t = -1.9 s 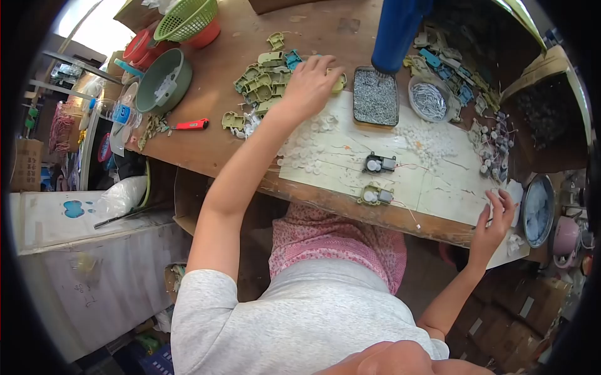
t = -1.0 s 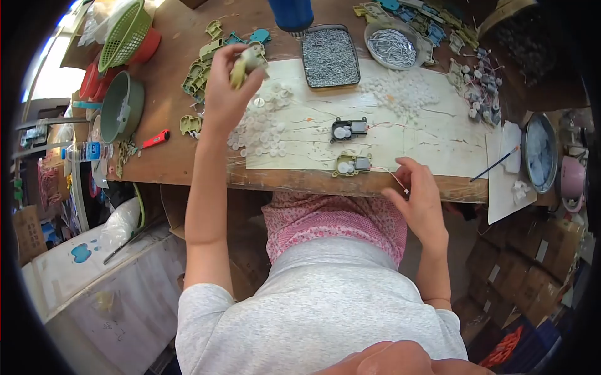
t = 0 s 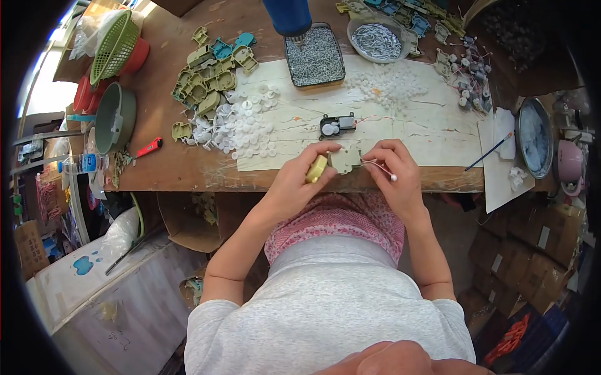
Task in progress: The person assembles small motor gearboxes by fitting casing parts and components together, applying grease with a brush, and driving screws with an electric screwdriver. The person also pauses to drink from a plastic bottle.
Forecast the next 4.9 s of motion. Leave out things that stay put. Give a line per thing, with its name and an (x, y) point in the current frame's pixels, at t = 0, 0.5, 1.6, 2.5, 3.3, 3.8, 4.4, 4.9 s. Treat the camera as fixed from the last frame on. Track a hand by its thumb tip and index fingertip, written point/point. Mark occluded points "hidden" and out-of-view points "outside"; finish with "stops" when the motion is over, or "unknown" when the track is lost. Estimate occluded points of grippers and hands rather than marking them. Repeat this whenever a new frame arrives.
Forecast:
yellow casing cover: (316, 169) (313, 169) (297, 135) (340, 115) (342, 126) (335, 126) stops
left hand: (336, 177)/(335, 151) (321, 169)/(329, 148) (306, 119)/(311, 121) (334, 132)/(333, 110) (320, 138)/(333, 122) (305, 68)/(303, 66) (326, 136)/(323, 130) (328, 141)/(330, 137)
right hand: (368, 171)/(367, 150) (361, 168)/(357, 148) (380, 127)/(377, 116) (379, 115)/(377, 104) (362, 127)/(350, 117) (327, 62)/(321, 57) (342, 116)/(342, 111) (319, 65)/(319, 61)

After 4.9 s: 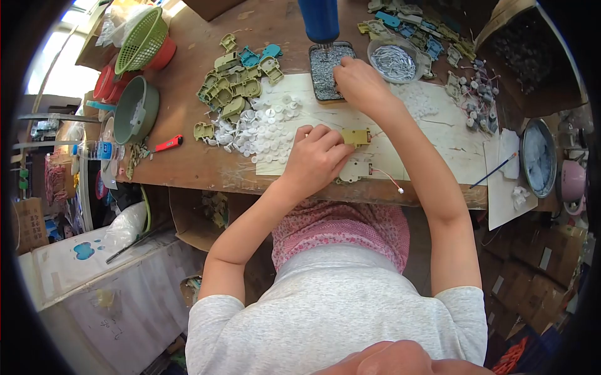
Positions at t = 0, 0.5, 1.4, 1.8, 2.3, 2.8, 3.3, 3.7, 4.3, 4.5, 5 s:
blue electric screwdriver: (319, 20) (319, 20) (319, 20) (319, 20) (419, 57) (414, 60) (410, 63) (412, 98) (420, 128) (425, 127) (410, 160)
left hand: (345, 152)/(347, 148) (323, 82)/(323, 79) (344, 183)/(347, 176) (337, 160)/(340, 141) (347, 151)/(349, 128) (346, 151)/(348, 129) (346, 152)/(348, 130) (347, 149)/(347, 129) (341, 182)/(347, 159) (341, 181)/(347, 158) (344, 184)/(344, 164)
right hand: (340, 81)/(340, 78) (344, 79)/(339, 76) (360, 163)/(362, 157) (325, 25)/outside (380, 83)/(361, 51) (384, 89)/(365, 52) (398, 101)/(358, 66) (394, 142)/(353, 82) (395, 172)/(373, 105) (409, 173)/(367, 105) (385, 208)/(355, 131)

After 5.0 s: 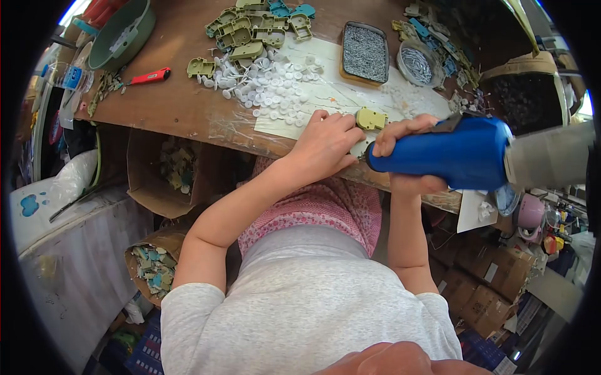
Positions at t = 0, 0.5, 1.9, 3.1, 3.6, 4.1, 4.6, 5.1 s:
blue electric screwdriver: (446, 153) (514, 158) outside (424, 12) stops
blue casing base: hidden hidden hidden (405, 118) (369, 139) (384, 122) stops
beige casing base: hidden hidden hidden hidden (343, 143) (361, 147) stops
left hand: (351, 161)/(358, 141) (395, 141)/(402, 119) (400, 26)/outside (338, 75)/(334, 38) (356, 147)/(356, 129) (386, 112)/(386, 98) (410, 61)/(410, 60) (414, 76)/(418, 73)
right hand: (444, 186)/(404, 112) (517, 195)/(489, 119) (452, 75)/(463, 72) (408, 134)/(399, 110) (379, 137)/(374, 118) (399, 119)/(401, 103) (428, 72)/(424, 70) (404, 112)/(405, 107)

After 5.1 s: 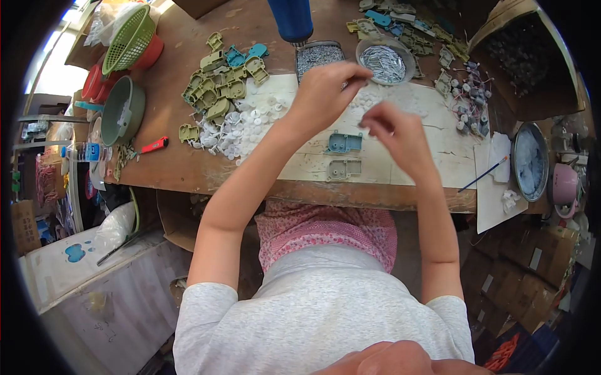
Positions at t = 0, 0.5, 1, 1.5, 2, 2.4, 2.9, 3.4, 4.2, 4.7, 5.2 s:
small wired motor: hidden hidden hidden hidden hidden hidden (465, 121) (391, 161) (360, 144) (357, 139) (357, 139)
left hand: (363, 84)/(368, 78) (308, 145)/(309, 139) (334, 171)/(335, 164) (335, 171)/(337, 166) (327, 170)/(339, 159) (327, 167)/(339, 161) (360, 172)/(373, 165) (387, 164)/(398, 151) (358, 150)/(359, 140) (339, 144)/(348, 129) (354, 155)/(366, 147)
right hand: (369, 125)/(368, 120) (347, 149)/(347, 144) (356, 175)/(350, 155) (360, 177)/(354, 158) (417, 132)/(421, 121) (456, 110)/(457, 104) (472, 120)/(474, 118) (410, 155)/(409, 150) (421, 124)/(419, 117) (447, 113)/(453, 101) (467, 117)/(473, 104)

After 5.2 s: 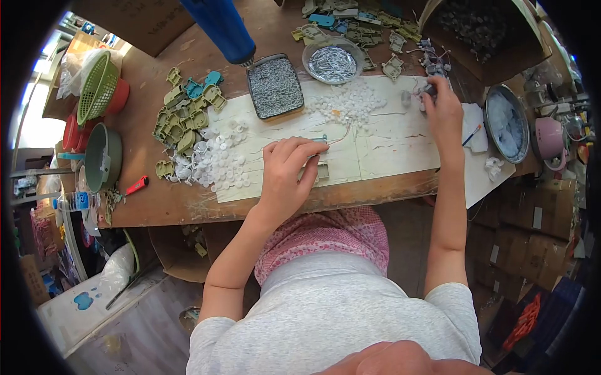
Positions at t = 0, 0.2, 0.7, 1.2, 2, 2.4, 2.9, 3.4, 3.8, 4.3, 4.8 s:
beige casing base: (319, 172) (319, 172) (319, 172) (319, 172) (320, 174) (320, 176) (317, 176) (308, 176) stops
small wired motor: (428, 91) (370, 135) (305, 165) (303, 174) (323, 169) (322, 171) stops
left hand: (313, 160)/(323, 149) (326, 162)/(328, 135) (297, 169)/(310, 151) (309, 182)/(308, 161) (317, 180)/(318, 171) (313, 181)/(313, 177) (311, 183)/(325, 171) (239, 142)/(235, 137) (241, 128)/(238, 123) (263, 137)/(259, 133) (296, 149)/(294, 142)
right hand: (427, 95)/(429, 81) (369, 145)/(365, 124) (319, 139)/(316, 120) (295, 157)/(283, 134) (359, 166)/(354, 161) (361, 168)/(357, 163) (376, 143)/(378, 137) (377, 131)/(379, 127) (378, 145)/(379, 139) (348, 160)/(351, 153) (335, 162)/(336, 156)

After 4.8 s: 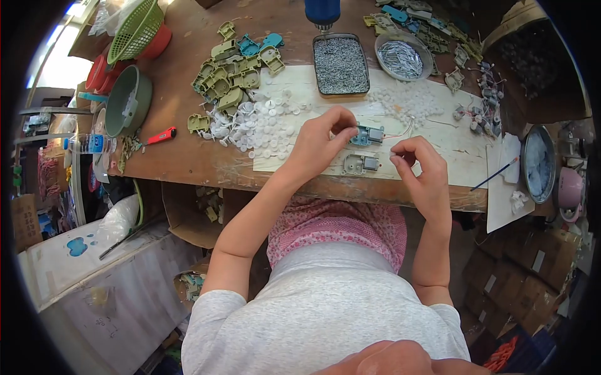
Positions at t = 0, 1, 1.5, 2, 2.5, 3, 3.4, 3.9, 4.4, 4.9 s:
left hand: (356, 133)/(353, 127) (365, 136)/(359, 133) (366, 136)/(361, 134) (351, 142)/(351, 138) (310, 111)/(315, 104) (300, 101)/(299, 97) (308, 117)/(307, 113) (355, 169)/(355, 162) (358, 165)/(358, 160) (346, 174)/(345, 164)
right hand: (395, 158)/(399, 152) (393, 162)/(395, 156) (379, 149)/(381, 142) (372, 140)/(370, 135) (372, 143)/(371, 137) (374, 146)/(370, 142) (411, 140)/(415, 135) (430, 133)/(433, 130) (410, 162)/(414, 155) (364, 169)/(363, 163)

